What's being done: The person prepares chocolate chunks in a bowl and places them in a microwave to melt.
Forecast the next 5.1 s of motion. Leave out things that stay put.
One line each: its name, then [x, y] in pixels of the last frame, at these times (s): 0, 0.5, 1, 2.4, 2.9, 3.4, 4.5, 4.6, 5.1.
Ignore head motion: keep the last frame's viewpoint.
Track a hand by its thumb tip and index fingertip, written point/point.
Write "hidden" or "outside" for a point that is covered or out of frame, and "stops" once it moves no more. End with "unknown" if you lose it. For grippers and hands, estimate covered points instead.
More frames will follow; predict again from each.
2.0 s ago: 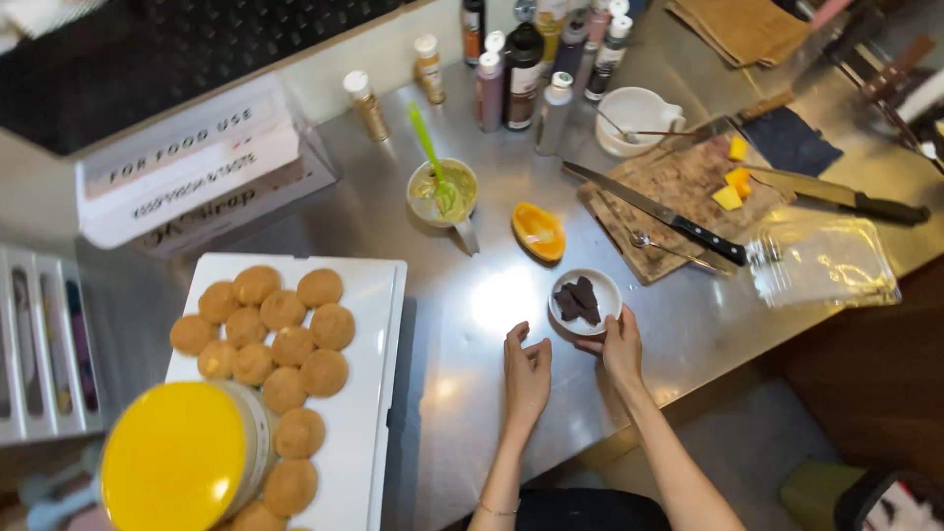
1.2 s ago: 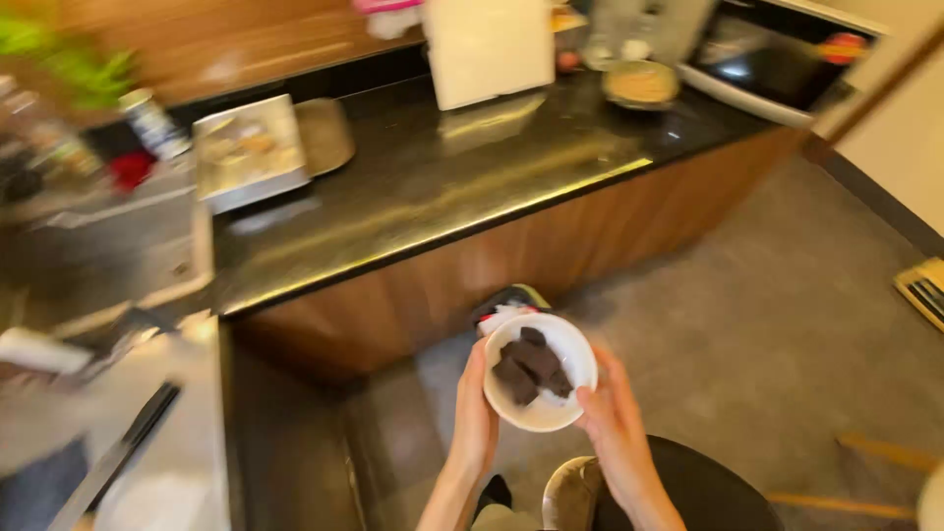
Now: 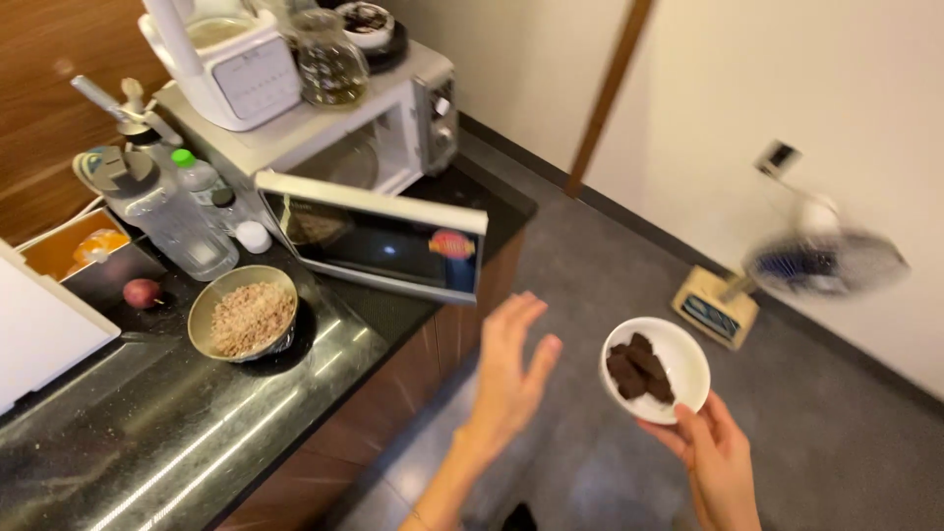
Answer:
small white bowl of chocolate chunks: [655, 370] [444, 180] hidden hidden hidden hidden hidden hidden hidden
microwave door: [378, 239] [407, 234] [404, 257] [398, 199] [381, 198] stops
left hand: [551, 345]/[537, 307] [523, 233]/[493, 211] [490, 225]/[492, 236] [488, 140]/[470, 123] [464, 132]/[448, 103] stops
right hand: [678, 404]/[671, 376] [465, 184]/[456, 183] [341, 202]/[337, 210] [480, 216]/[470, 221] [461, 224]/[450, 235] [448, 225]/[428, 230] [448, 215]/[427, 215] [447, 225]/[429, 226] [452, 221]/[451, 223]

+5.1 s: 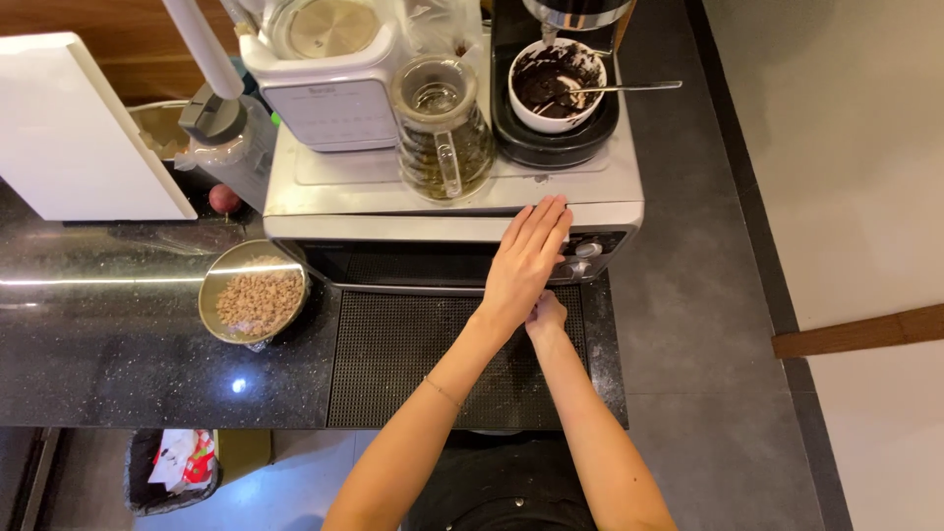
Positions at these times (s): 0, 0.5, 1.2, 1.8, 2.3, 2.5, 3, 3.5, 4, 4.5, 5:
left hand: [554, 253]/[566, 208] [553, 251]/[562, 207] [552, 247]/[564, 206] [564, 240]/[574, 195] [564, 235]/[576, 192] stops
right hand: [545, 287]/[537, 293] [546, 287]/[535, 282] [548, 279]/[533, 268] [563, 284]/[543, 266] [559, 283]/[544, 252] [558, 286]/[538, 256] [555, 277]/[539, 248] [557, 277]/[538, 257] [560, 274]/[541, 256] [567, 278]/[549, 260] [587, 261]/[599, 266]

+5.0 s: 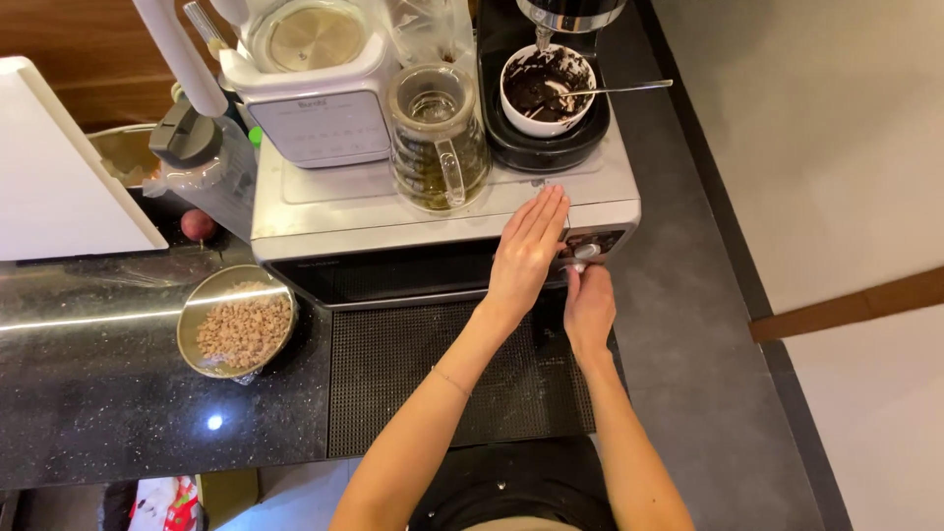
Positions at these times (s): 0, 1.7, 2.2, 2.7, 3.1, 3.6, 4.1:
right hand: [573, 270]/[585, 273] outside outside outside outside outside outside

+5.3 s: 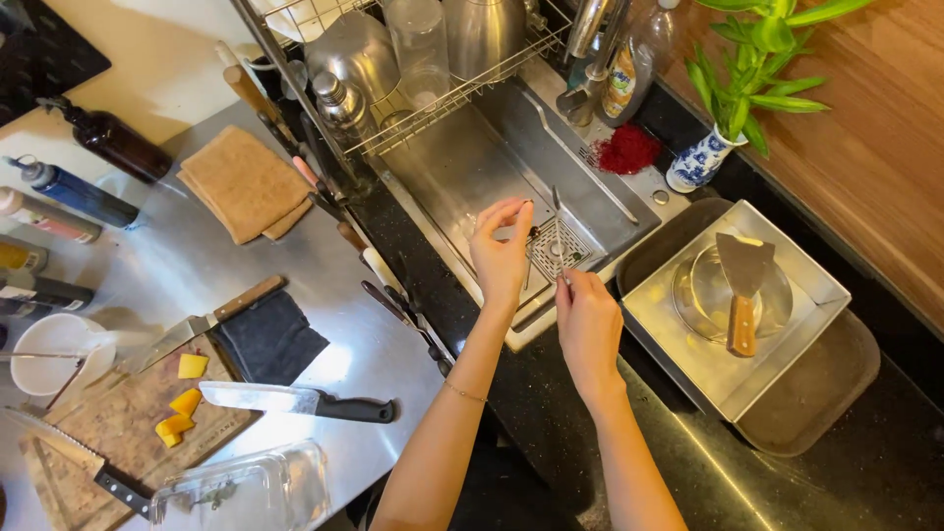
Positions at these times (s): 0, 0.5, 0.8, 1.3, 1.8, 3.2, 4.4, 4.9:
long thin metal spoon: [559, 243] [559, 300] [328, 467] [262, 489] outside [134, 517] outside outside
clear plastic clamshell container: [245, 493] [245, 493] [245, 493] [240, 474] [209, 463] [232, 455] [285, 431] [293, 421]
left hand: [528, 208]/[525, 203] [442, 313]/[459, 302] [187, 482]/[198, 462] [147, 515]/[165, 497] [199, 514]/[223, 500] [242, 462]/[226, 461] [283, 455]/[273, 452] [301, 436]/[294, 441]
right hand: [560, 279]/[566, 271] [561, 334]/[550, 323] [388, 456]/[389, 448] [317, 461]/[343, 446] [257, 492]/[253, 438] [265, 442]/[269, 428] [290, 450]/[272, 432] [279, 462]/[253, 442]

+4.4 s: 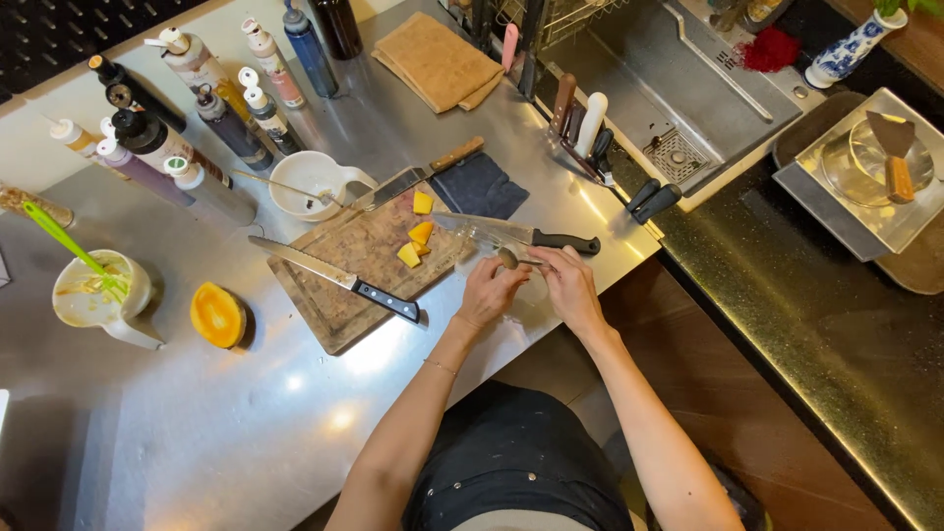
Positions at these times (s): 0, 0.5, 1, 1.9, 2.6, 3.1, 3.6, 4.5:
long thin metal spoon: [534, 264] [522, 273] [538, 240] [598, 241] outside outside outside hidden
clear plastic clamshell container: [509, 270] [504, 269] [513, 276] [526, 296] [526, 296] hidden hidden hidden
left hand: [525, 279]/[528, 269] [525, 274]/[527, 273] [512, 316]/[515, 308] [482, 284]/[485, 285] [676, 416]/[678, 410] outside outside outside
right hand: [543, 267]/[532, 248] [542, 272]/[527, 249] [561, 248]/[543, 222] [598, 250]/[598, 232] outside outside outside unknown

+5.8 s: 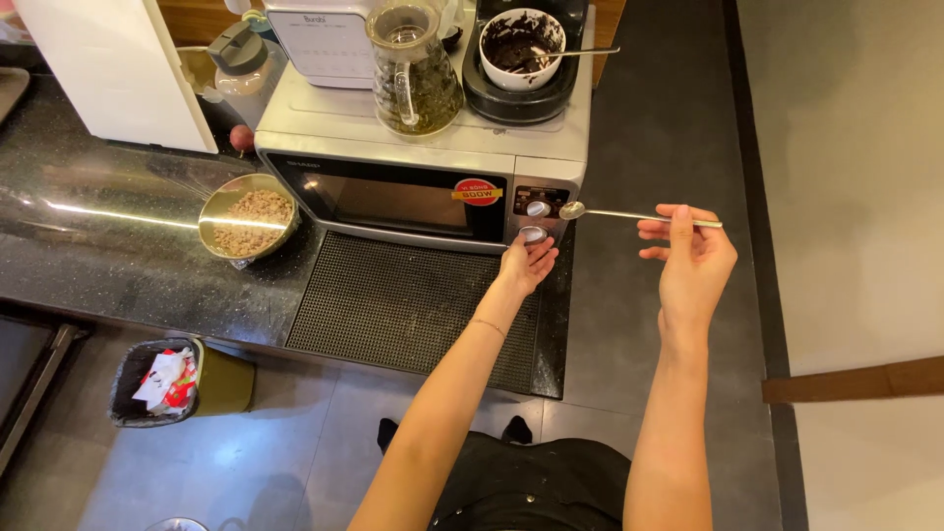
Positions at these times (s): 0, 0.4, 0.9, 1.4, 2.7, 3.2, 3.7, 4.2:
long thin metal spoon: [640, 217] [628, 215] [627, 215] [646, 215] [624, 207] [601, 207] [319, 239] [126, 268]
left hand: [521, 234]/[542, 241] [521, 235]/[544, 242] [521, 234]/[542, 242] [531, 229]/[544, 240] [538, 209]/[529, 194] [509, 202]/[507, 197] [215, 256]/[215, 252] [128, 350]/[133, 350]
right hand: [683, 205]/[664, 208] [669, 202]/[648, 206] [667, 203]/[646, 207] [690, 198]/[665, 205] [679, 196]/[653, 202] [648, 195]/[623, 203] [356, 218]/[342, 227] [155, 246]/[152, 256]

